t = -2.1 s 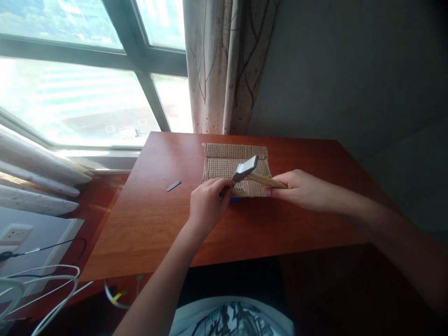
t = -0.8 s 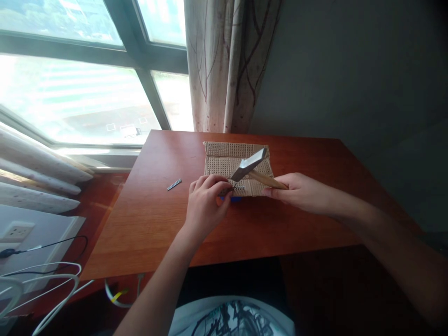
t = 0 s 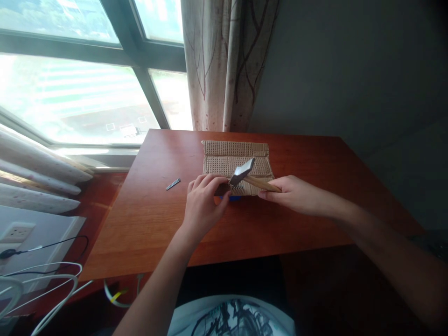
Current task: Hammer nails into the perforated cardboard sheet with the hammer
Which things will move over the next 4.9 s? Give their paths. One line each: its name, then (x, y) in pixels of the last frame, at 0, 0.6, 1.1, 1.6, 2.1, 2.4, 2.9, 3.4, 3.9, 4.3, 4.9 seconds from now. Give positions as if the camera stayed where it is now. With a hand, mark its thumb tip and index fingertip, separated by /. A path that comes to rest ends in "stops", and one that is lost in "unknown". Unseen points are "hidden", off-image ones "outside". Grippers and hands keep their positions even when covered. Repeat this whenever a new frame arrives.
wooden-handled hammer: (255, 182) (331, 153) (339, 164) (337, 160) (338, 160) (339, 159) (332, 156) stops
small steel nail: (174, 186) (174, 186) (174, 186) (174, 186) (176, 183) (177, 185) (187, 178) (228, 184) stops
left hand: (227, 191)/(229, 184) (224, 188)/(227, 185) (168, 188)/(175, 180) (171, 186)/(177, 180) (176, 183)/(174, 186) (176, 183)/(173, 187) (189, 181)/(186, 181) (226, 186)/(225, 183) stops
right hand: (257, 196)/(277, 202) (303, 159)/(317, 180) (315, 156)/(316, 180) (317, 152)/(314, 177) (315, 154)/(313, 177) (314, 154)/(314, 177) (313, 152)/(309, 174) stops

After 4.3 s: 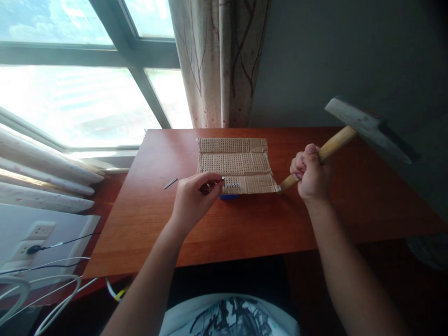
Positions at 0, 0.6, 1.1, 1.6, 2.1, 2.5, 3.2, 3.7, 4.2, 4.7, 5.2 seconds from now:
wooden-handled hammer: (334, 145) (334, 145) (334, 145) (333, 145) (322, 146) (278, 161) (254, 171) (250, 178) (247, 182) (247, 181) (298, 147)
right hand: (312, 144)/(310, 168) (314, 145)/(310, 168) (316, 145)/(310, 169) (313, 145)/(310, 169) (302, 145)/(304, 170) (276, 172)/(289, 185) (255, 187)/(277, 199) (251, 191)/(270, 202) (249, 193)/(268, 204) (248, 192)/(266, 204) (280, 160)/(294, 174)

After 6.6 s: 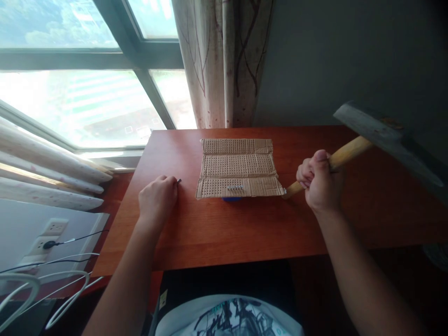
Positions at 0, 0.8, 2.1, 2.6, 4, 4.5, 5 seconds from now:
wooden-handled hammer: (344, 155) (346, 155) (349, 156) (348, 156) (343, 154) (268, 173) (253, 180)
small steel nail: (178, 182) (194, 176) (224, 184) stops
left hand: (177, 182)/(175, 185) (198, 182)/(196, 177) (222, 187)/(224, 185) stops
right hand: (320, 152)/(319, 177) (322, 152)/(319, 177) (324, 152)/(321, 178) (322, 152)/(322, 178) (314, 150)/(318, 176) (262, 189)/(287, 195) (254, 195)/(277, 203)

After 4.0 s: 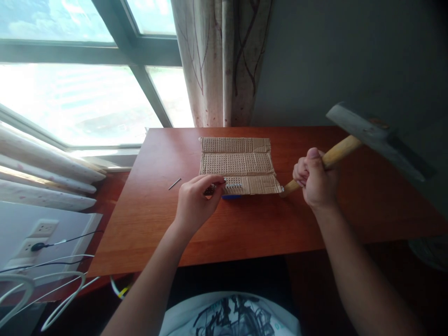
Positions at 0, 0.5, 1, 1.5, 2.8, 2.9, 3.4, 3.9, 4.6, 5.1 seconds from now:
wooden-handled hammer: (337, 153) (267, 171) (252, 178) (255, 176) (249, 183) (250, 182) (263, 171) (350, 162) (345, 159) (343, 162)
small steel nail: (174, 184) (174, 184) (174, 184) (174, 184) (174, 184) (174, 184) (174, 184) (174, 184) (174, 176) (218, 183)
left hand: (221, 186)/(223, 184) (222, 185)/(225, 184) (223, 186)/(225, 185) (222, 188)/(225, 181) (222, 190)/(224, 183) (222, 191)/(224, 183) (223, 190)/(225, 181) (175, 183)/(174, 178) (175, 179)/(175, 177) (216, 185)/(217, 182)
right hand: (310, 149)/(313, 174) (261, 187)/(285, 193) (253, 193)/(275, 200) (256, 193)/(270, 201) (248, 195)/(268, 203) (248, 195)/(267, 203) (257, 184)/(272, 194) (320, 153)/(321, 182) (318, 153)/(317, 180) (316, 156)/(315, 183)

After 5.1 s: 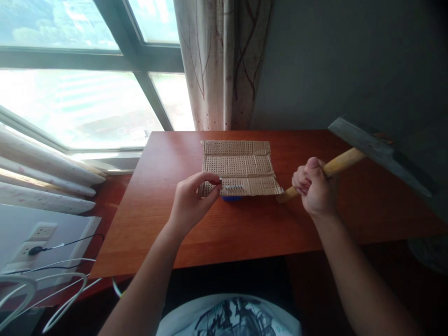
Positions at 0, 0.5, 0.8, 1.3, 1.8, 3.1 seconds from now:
wooden-handled hammer: (340, 163) (342, 164) (342, 164) (341, 164) (271, 173) (251, 177)
right hand: (315, 158)/(314, 184) (316, 159)/(315, 184) (316, 159)/(316, 184) (315, 159)/(314, 185) (265, 184)/(286, 193) (252, 190)/(273, 202)

